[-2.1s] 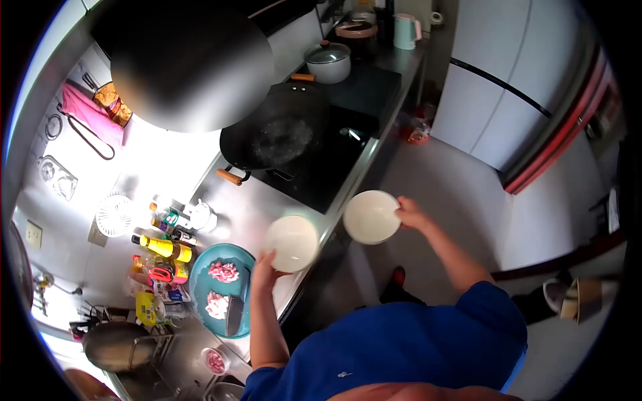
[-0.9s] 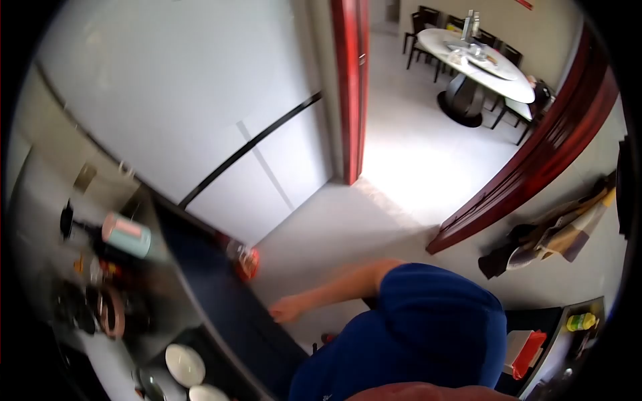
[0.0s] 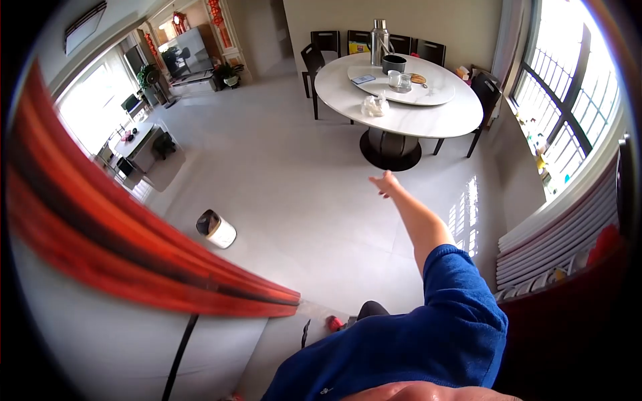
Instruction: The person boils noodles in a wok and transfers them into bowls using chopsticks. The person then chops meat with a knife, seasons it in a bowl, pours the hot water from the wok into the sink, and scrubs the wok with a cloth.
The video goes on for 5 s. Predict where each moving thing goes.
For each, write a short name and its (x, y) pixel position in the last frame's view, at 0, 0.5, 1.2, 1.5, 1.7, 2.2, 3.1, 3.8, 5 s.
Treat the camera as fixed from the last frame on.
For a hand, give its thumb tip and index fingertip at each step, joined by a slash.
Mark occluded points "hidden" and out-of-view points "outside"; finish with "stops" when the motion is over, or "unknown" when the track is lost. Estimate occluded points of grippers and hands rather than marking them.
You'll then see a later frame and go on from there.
clear plastic bag: (374, 106) (373, 105) (324, 239) outside outside hidden hidden hidden hidden
bunch of white noodles: (374, 108) (371, 103) (321, 238) outside outside hidden hidden hidden hidden
left hand: (266, 303)/(269, 307) (277, 271)/(281, 282) (337, 387)/(347, 379) outside outside unknown
right hand: (367, 177)/(385, 175) (373, 101)/(389, 102) (338, 236)/(340, 236) (325, 396)/(325, 394) outside unknown

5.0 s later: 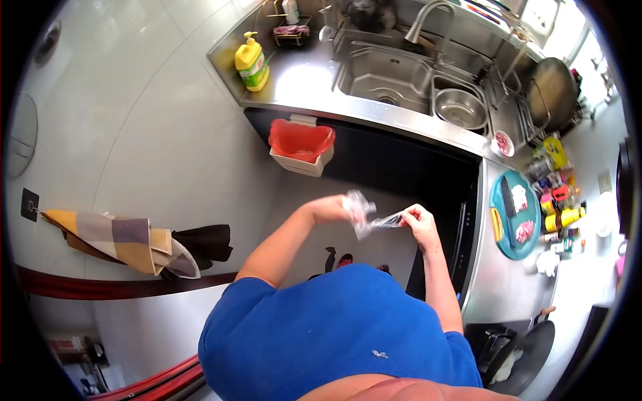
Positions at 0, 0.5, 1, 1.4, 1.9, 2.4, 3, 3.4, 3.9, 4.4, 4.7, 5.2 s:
clear plastic bag: (364, 214) (350, 162) (301, 130) hidden hidden hidden hidden hidden hidden hidden hidden hidden
bunch of white noodles: (509, 364) (509, 364) (509, 364) (509, 364) (509, 364) (509, 364) (509, 364) (509, 364) (509, 364) (510, 362) (522, 360) (511, 374)
pair of dark long chopsticks: hidden hidden hidden hidden hidden hidden hidden (534, 225) (508, 345) (508, 389) (524, 380) (504, 398)
left hand: (360, 218)/(364, 217) (325, 156)/(328, 151) (292, 132)/(289, 130) (313, 148)/(312, 150) (432, 112)/(432, 113) (456, 115)/(456, 111) (527, 123)/(532, 113) (534, 238)/(529, 237) (528, 321)/(513, 333) (499, 324)/(492, 325) (507, 314)/(501, 315) (477, 332)/(473, 333)
right hand: (403, 213)/(403, 215) (360, 156)/(361, 159) (352, 132)/(351, 127) (415, 151)/(412, 150) (531, 138)/(532, 138) (585, 123)/(588, 128) (599, 120)/(599, 117) (555, 243)/(561, 241) (510, 352)/(511, 353) (512, 394)/(509, 393) (525, 380)/(524, 380) (504, 395)/(504, 393)

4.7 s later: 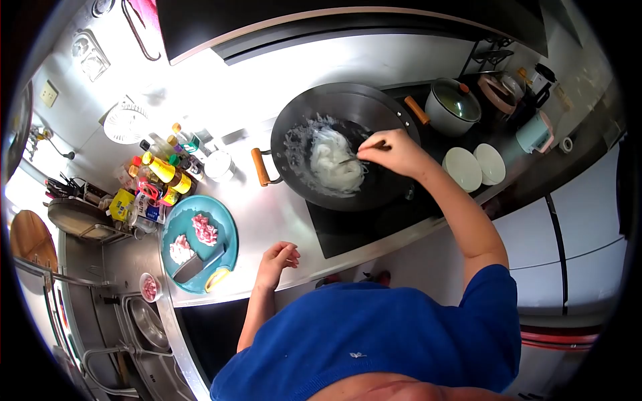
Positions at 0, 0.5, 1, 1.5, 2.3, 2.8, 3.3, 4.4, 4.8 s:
white ceramic bowl: (462, 168) (462, 168) (462, 168) (462, 168) (462, 168) (462, 168) (461, 180) (302, 276) (306, 279)
bunch of white noodles: (335, 159) (359, 151) (345, 157) (356, 166) (353, 169) (371, 157) (365, 164) (356, 163) (348, 162)
pair of dark long chopsticks: (363, 153) (397, 154) (361, 133) (397, 153) (368, 144) (420, 131) (411, 146) (399, 146) (387, 134)
left hand: (291, 246)/(296, 248) (328, 269)/(332, 269) (323, 284)/(328, 284) (319, 279)/(323, 279) (326, 280)/(329, 279) (439, 216)/(430, 206) (449, 193)/(440, 178) (295, 299)/(291, 279) (284, 300)/(282, 279)
right hand: (364, 153)/(362, 150) (394, 161)/(390, 160) (361, 123)/(360, 126) (402, 146)/(398, 146) (371, 141)/(368, 140) (426, 130)/(420, 126) (415, 147)/(410, 144) (402, 141)/(399, 141) (391, 120)/(389, 123)

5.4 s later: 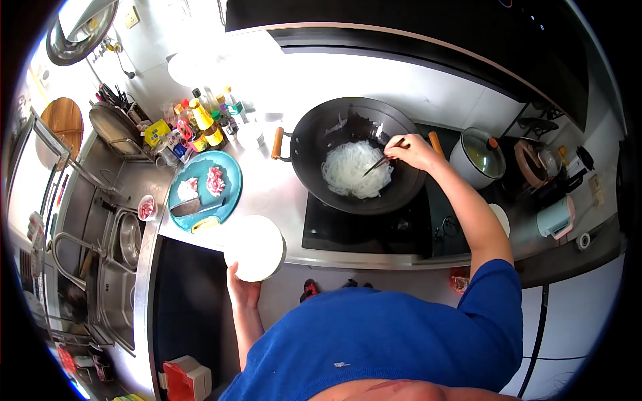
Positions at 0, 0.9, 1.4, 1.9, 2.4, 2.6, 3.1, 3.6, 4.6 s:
white ceramic bowl: (253, 248) (248, 248) (253, 217) (310, 141) (345, 155) (350, 154) (346, 140) (335, 129) (334, 147)
bunch of white noodles: (356, 169) (341, 169) (343, 159) (373, 131) (393, 112) (373, 98) (350, 146) (338, 134) (338, 152)
pair of dark long chopsticks: (385, 157) (361, 146) (363, 127) (428, 102) (446, 96) (438, 86) (448, 133) (426, 178) (411, 108)
left hand: (234, 263)/(244, 251) (227, 262)/(239, 251) (225, 230)/(240, 216) (292, 140)/(290, 139) (341, 149)/(320, 144) (341, 152)/(333, 150) (327, 145)/(329, 146) (317, 133)/(316, 134) (318, 150)/(312, 148)
right hand: (388, 152)/(387, 153) (376, 130)/(373, 137) (391, 122)/(385, 127) (461, 107)/(452, 110) (481, 102)/(471, 105) (474, 94)/(462, 96) (478, 122)/(467, 125) (451, 169)/(444, 173) (458, 111)/(444, 113)

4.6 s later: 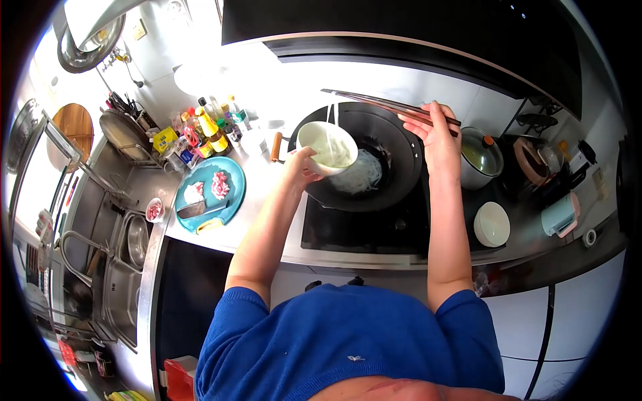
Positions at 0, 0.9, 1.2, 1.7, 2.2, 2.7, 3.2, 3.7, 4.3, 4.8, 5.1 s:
white ceramic bowl: (327, 148) (270, 171) (271, 165) (268, 172) (267, 171) (316, 152) (351, 158) (446, 195) (454, 221) (451, 208) (451, 208)
white ceramic bowl: (491, 225) (491, 225) (491, 225) (491, 225) (491, 225) (491, 225) (491, 225) (491, 225) (491, 225) (493, 224) (492, 256)
bunch of white noodles: (332, 153) (268, 182) (269, 175) (268, 181) (268, 181) (319, 157) (355, 161) (446, 199) (454, 222) (456, 211) (456, 211)
pair of dark long chopsticks: (391, 105) (355, 143) (348, 132) (367, 155) (369, 123) (416, 94) (418, 115) (526, 195) (530, 253) (531, 261) (475, 193)
left hand: (312, 152)/(308, 150) (251, 190)/(259, 176) (253, 182)/(260, 172) (250, 188)/(257, 179) (250, 187)/(256, 177) (301, 156)/(295, 152) (336, 162)/(337, 161) (420, 204)/(428, 190) (440, 221)/(437, 215) (486, 236)/(474, 237) (477, 258)/(478, 248)
right hand: (437, 104)/(424, 108) (373, 128)/(372, 134) (384, 122)/(379, 129) (377, 138)/(378, 144) (406, 120)/(399, 125) (458, 98)/(451, 102) (444, 106)/(436, 111) (565, 217)/(556, 212) (553, 275)/(549, 271) (553, 284)/(549, 279) (493, 200)/(489, 199)

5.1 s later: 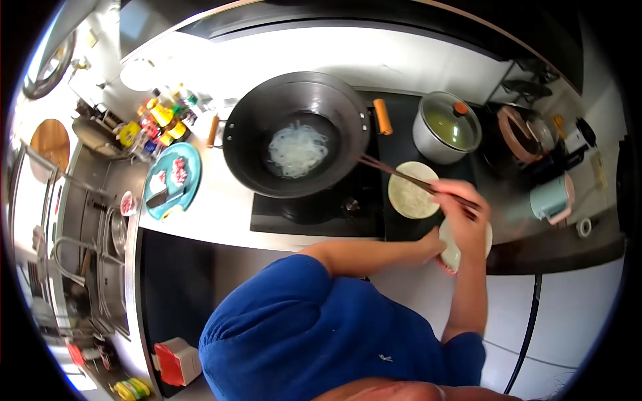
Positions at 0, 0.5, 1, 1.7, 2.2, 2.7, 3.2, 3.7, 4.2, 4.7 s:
white ceramic bowl: (464, 244) (301, 244) (184, 227) (205, 139) (273, 135) (268, 121) (254, 124) (245, 123) (243, 128) (214, 132)
pair of dark long chopsticks: (416, 182) (312, 113) (297, 131) (315, 85) (340, 32) (306, 84) (259, 124) (317, 109) (278, 89) (325, 129)
left hand: (446, 245)/(448, 233) (283, 261)/(296, 248) (186, 253)/(196, 241) (189, 148)/(194, 144) (268, 131)/(253, 128) (250, 131)/(259, 132) (241, 133)/(248, 136) (229, 132)/(235, 134) (227, 134)/(230, 136) (199, 145)/(206, 143)
right hand: (443, 194)/(438, 192) (316, 97)/(317, 100) (314, 113)/(314, 119) (346, 78)/(341, 83) (382, 28)/(374, 33) (328, 54)/(331, 65) (266, 112)/(268, 117) (334, 84)/(334, 90) (313, 71)/(306, 79) (324, 112)/(326, 116)

